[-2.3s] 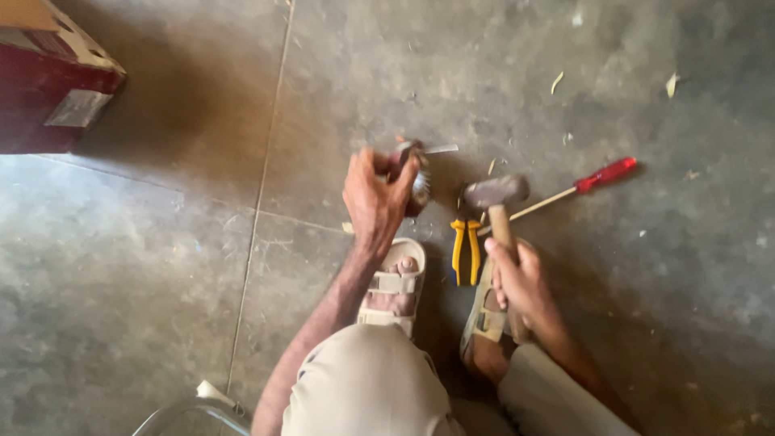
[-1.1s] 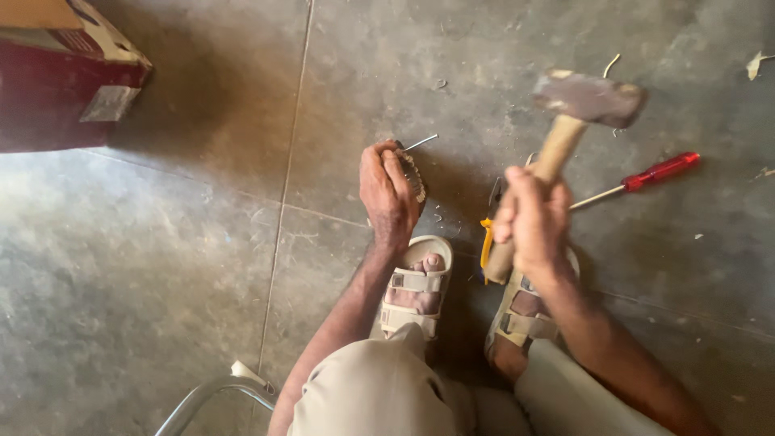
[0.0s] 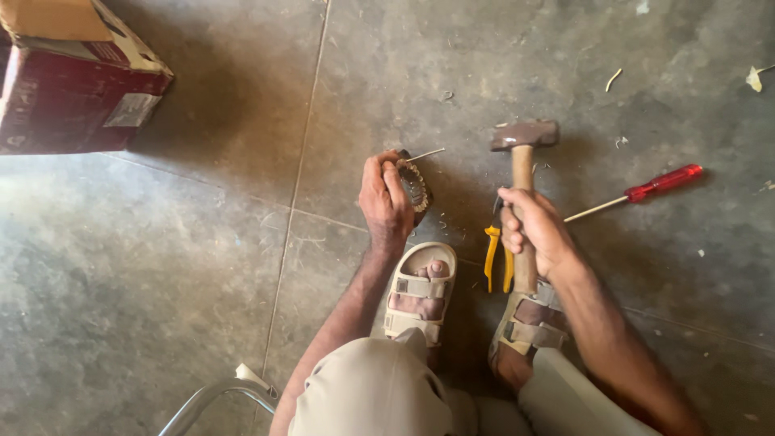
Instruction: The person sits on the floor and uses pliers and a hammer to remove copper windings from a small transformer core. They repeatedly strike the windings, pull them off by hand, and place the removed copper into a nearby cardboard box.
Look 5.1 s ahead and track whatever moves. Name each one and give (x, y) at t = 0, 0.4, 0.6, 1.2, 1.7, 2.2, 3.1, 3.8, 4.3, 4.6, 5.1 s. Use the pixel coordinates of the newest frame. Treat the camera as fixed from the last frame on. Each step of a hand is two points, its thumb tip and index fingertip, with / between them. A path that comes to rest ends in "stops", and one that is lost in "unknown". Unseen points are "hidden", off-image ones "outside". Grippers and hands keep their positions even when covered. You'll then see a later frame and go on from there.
wooden-handled hammer: (522, 177) (505, 167) (480, 173) (562, 133) (516, 162) (604, 170) (598, 175) stops
metal core with copper windings: (411, 188) (409, 188) (410, 185) (410, 185) (410, 184) (389, 200) (433, 204) (431, 199) stops
yellow-handled pliers: (498, 236) (498, 236) (498, 236) (498, 236) (498, 236) (498, 236) (498, 236) (500, 241) (521, 232) (521, 228) (509, 228)
left hand: (386, 164)/(393, 156) (380, 166)/(387, 158) (385, 161)/(392, 154) (385, 163)/(394, 158) (387, 160)/(394, 155) (356, 190)/(358, 179) (429, 197)/(417, 178) (418, 194)/(396, 167) (429, 195)/(420, 171) (415, 197)/(403, 171) (417, 198)/(403, 170)
right hand: (502, 193)/(509, 203) (486, 188)/(494, 197) (465, 195)/(474, 200) (529, 148)/(538, 162) (501, 185)/(512, 189) (604, 192)/(615, 180) (484, 255)/(511, 244) (481, 250)/(503, 242) (517, 226)/(516, 226) (513, 224)/(515, 223) (493, 235)/(512, 231)

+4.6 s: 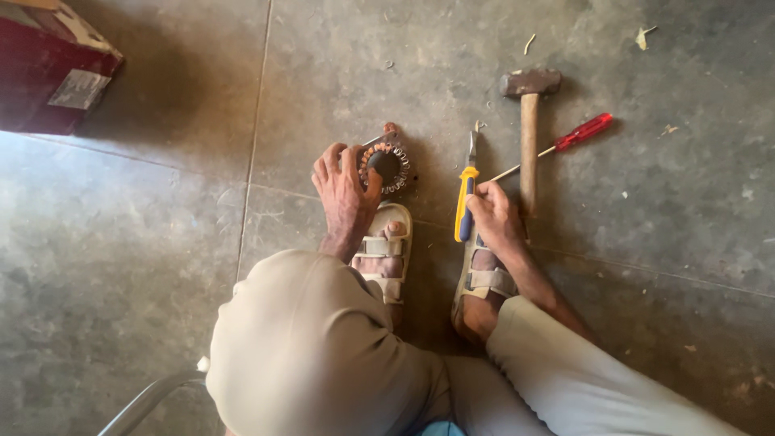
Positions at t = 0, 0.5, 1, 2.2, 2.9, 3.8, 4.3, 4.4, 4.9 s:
yellow-handled pliers: (469, 183) (458, 187) (449, 187) stops
left hand: (373, 172)/(359, 147) (375, 175)/(359, 149) (372, 173)/(359, 147) outside outside (341, 114)/(340, 104) unknown
right hand: (467, 195)/(470, 196) (451, 208)/(468, 204) (459, 206)/(470, 205) (364, 56)/outside (374, 88)/(363, 3) (373, 62)/outside (448, 20)/outside (457, 22)/(459, 1) (480, 37)/(480, 14)

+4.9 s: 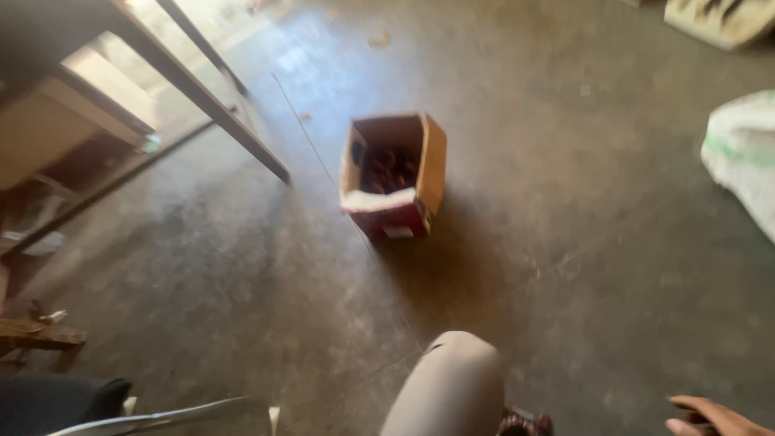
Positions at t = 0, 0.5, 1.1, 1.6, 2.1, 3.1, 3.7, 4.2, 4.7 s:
long metal nail: hidden hidden hidden hidden hidden (518, 416) (533, 424) stops
left hand: outside (500, 410)/(532, 396) (401, 388)/(395, 386) outside outside (526, 414)/(530, 408) (518, 415)/(522, 409) (521, 417)/(525, 411) (521, 411)/(521, 406)
right hand: (656, 414)/(668, 395) outside outside outside outside outside outside outside outside

